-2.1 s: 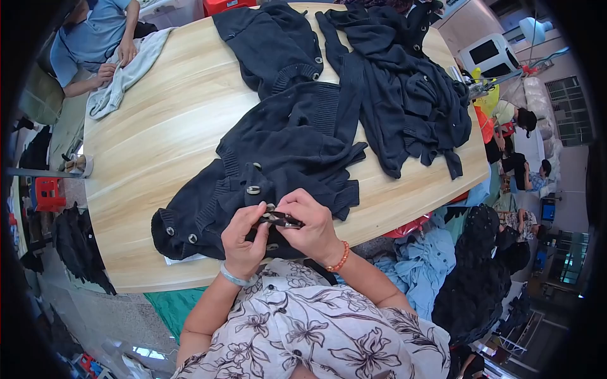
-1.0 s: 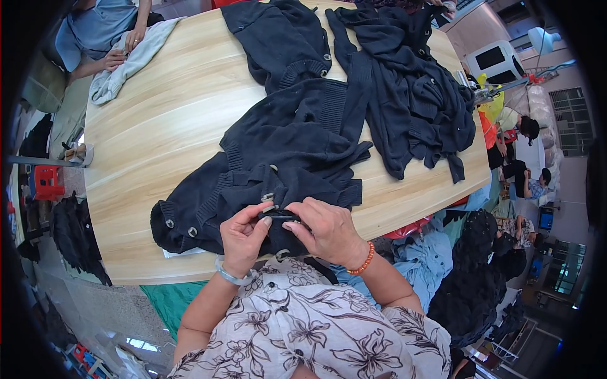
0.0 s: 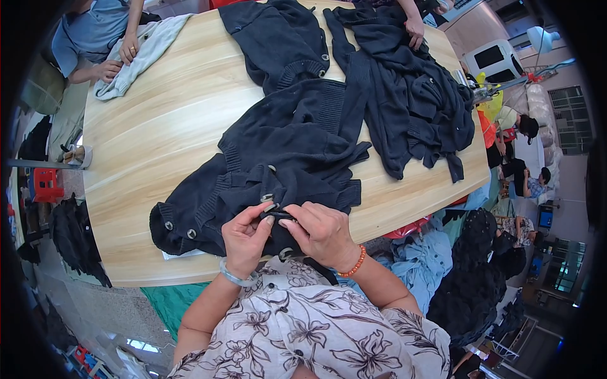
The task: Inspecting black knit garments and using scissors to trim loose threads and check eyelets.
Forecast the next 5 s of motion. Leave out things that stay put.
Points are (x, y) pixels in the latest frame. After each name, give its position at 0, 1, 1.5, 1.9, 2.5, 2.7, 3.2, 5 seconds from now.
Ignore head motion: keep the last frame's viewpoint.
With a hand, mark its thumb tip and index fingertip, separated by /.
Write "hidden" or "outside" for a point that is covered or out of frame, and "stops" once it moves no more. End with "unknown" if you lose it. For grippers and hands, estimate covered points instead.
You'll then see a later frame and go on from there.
small dark thread snips: (283, 215) (295, 212) (298, 209) (329, 177) (294, 197) (289, 197) (296, 215) (310, 217)
left hand: (271, 219)/(270, 200) (271, 217)/(270, 199) (269, 220)/(270, 202) (261, 216)/(260, 198) (250, 212)/(250, 211) (264, 211)/(269, 214) (269, 206)/(273, 214) (262, 206)/(271, 209)
right hand: (287, 222)/(291, 210) (280, 212)/(288, 203) (277, 213)/(280, 211) (315, 177)/(316, 168) (274, 202)/(275, 198) (273, 196)/(273, 190) (283, 218)/(286, 204) (304, 221)/(304, 199)

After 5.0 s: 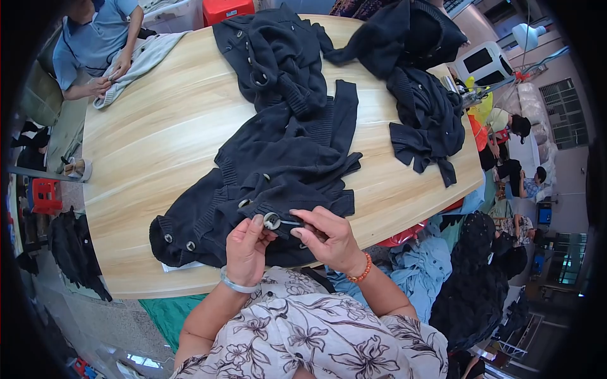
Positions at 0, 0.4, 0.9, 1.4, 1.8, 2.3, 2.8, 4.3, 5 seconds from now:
small dark thread snips: (303, 226) (291, 219) (283, 224) (286, 231) (284, 226) (280, 233) (275, 232) (276, 220) (296, 215)
left hand: (257, 217)/(265, 219) (260, 218)/(269, 219) (257, 218)/(268, 218) (257, 220)/(267, 224) (252, 222)/(265, 225) (254, 221)/(267, 220) (251, 218)/(263, 217) (248, 218)/(255, 210) (244, 213)/(256, 209)
right hand: (298, 229)/(297, 208) (294, 225)/(292, 209) (289, 231)/(285, 215) (282, 238)/(270, 214) (275, 239)/(265, 214) (279, 229)/(273, 216) (280, 226)/(275, 218) (276, 226)/(275, 211) (284, 221)/(288, 209)

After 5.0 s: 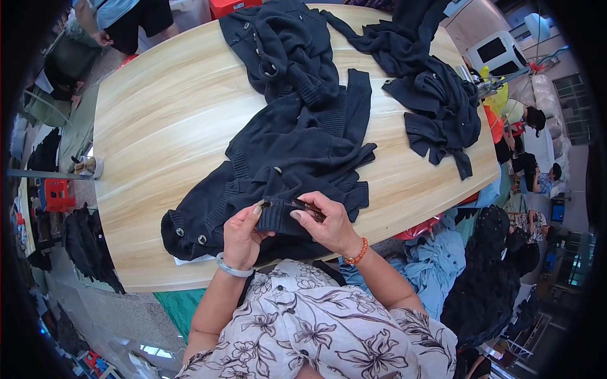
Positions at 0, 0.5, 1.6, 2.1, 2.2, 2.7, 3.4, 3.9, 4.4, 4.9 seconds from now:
small dark thread snips: (307, 208) (299, 218) (401, 205) (333, 227) (313, 234) hidden hidden (310, 140) (247, 131) (349, 197)
black knit buttoned cardigan: (299, 159) (300, 160) (302, 166) (301, 166) (307, 159) (331, 166) (272, 195) (259, 188) (262, 200) (262, 207)
left hand: (254, 207)/(267, 203) (277, 226)/(262, 191) (245, 229)/(227, 202) (263, 241)/(269, 233) (291, 244)/(297, 237) (280, 171)/(281, 163) (137, 245)/(146, 211) (191, 242)/(174, 229) (183, 256)/(174, 246) (178, 257)/(177, 243)
right hand: (295, 215)/(300, 203) (287, 225)/(286, 207) (398, 213)/(404, 205) (313, 238)/(311, 190) (302, 243)/(289, 207) (423, 210)/(433, 199) (250, 226)/(237, 175) (299, 138)/(301, 140) (240, 138)/(243, 135) (344, 199)/(342, 194)

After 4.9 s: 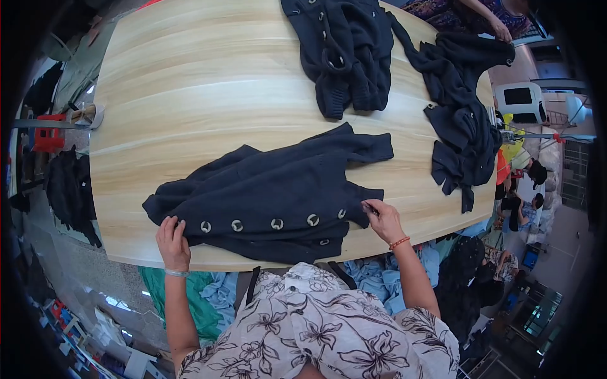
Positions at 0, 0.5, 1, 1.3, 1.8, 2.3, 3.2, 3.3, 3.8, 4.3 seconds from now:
small dark thread snips: (370, 208) (376, 208) hidden hidden hidden hidden (371, 255) (356, 270) (332, 206) hidden
black knit buttoned cardigan: (270, 189) (304, 191) (201, 231) stops
black knit buttoned cardigan: (463, 147) (463, 147) (463, 147) (457, 161) (474, 179) (364, 185) (330, 213) (322, 217) (315, 217) (301, 227)
left hand: (180, 235)/(182, 221) (175, 239)/(173, 222) (322, 224)/(330, 198) (345, 222)/(353, 205) (419, 207)/(419, 182) (274, 231)/(275, 200) (330, 251)/(331, 242) (335, 254)/(337, 243) (284, 289)/(286, 265) (134, 268)/(139, 261)
right hand: (366, 209)/(364, 203) (375, 208)/(371, 205) (447, 185)/(455, 181) (467, 164)/(473, 160) (463, 229)/(457, 212) (412, 188)/(429, 171) (355, 261)/(351, 252) (340, 276)/(337, 265) (326, 212)/(325, 183) (436, 193)/(452, 184)

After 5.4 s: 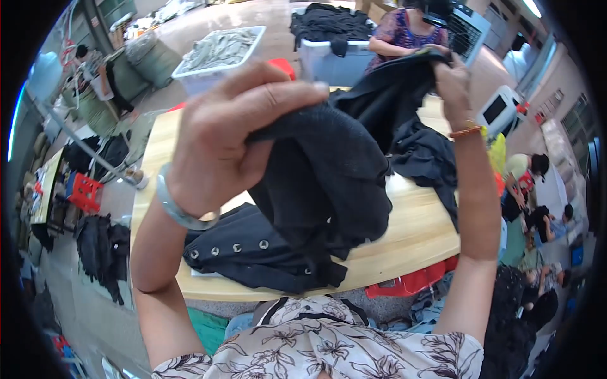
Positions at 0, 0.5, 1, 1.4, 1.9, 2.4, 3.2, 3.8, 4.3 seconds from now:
small dark thread snips: hidden hidden hidden hidden hidden (289, 253) (291, 255) (282, 267) (291, 254)
black knit buttoned cardigan: (337, 161) (288, 231) (303, 225) (292, 219) (279, 225) (275, 221) (278, 221) (277, 226) (271, 225)
left hand: (268, 121)/(318, 92) (213, 278)/(206, 254) (262, 248)/(259, 224) (247, 241)/(243, 224) (250, 256)/(252, 245) (259, 259)/(254, 250) (271, 263)/(267, 242) (268, 264)/(268, 249) (268, 261)/(269, 248)
right hand: (429, 52)/(423, 45) (375, 195)/(365, 186) (383, 189)/(378, 180) (387, 184)/(385, 181) (322, 236)/(321, 229) (276, 263)/(266, 244) (276, 258)/(275, 252) (273, 263)/(274, 254) (292, 264)/(286, 238)

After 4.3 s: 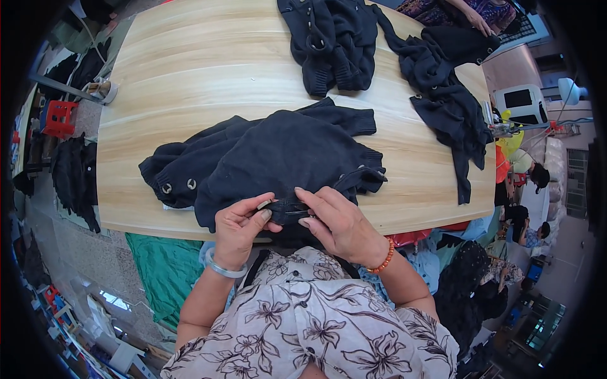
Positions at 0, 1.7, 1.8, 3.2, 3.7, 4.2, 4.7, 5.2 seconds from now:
small dark thread snips: (303, 212) (305, 205) (303, 206) (279, 194) (298, 211) (286, 185) (263, 187) (260, 189)
black knit buttoned cardigan: (279, 164) (283, 159) (283, 158) (257, 155) (260, 162) (263, 152) (256, 151) (257, 152)
left hand: (267, 213)/(271, 194) (267, 204)/(276, 189) (267, 203)/(276, 189) (173, 163)/(158, 149) (227, 181)/(234, 182) (219, 178)/(227, 177) (228, 182)/(234, 184) (233, 185)/(239, 187)
right hand: (303, 226)/(300, 190) (297, 210)/(303, 193) (295, 212)/(300, 195) (292, 191)/(284, 184) (308, 203)/(300, 196) (282, 187)/(274, 174) (267, 197)/(262, 173) (264, 197)/(260, 173)

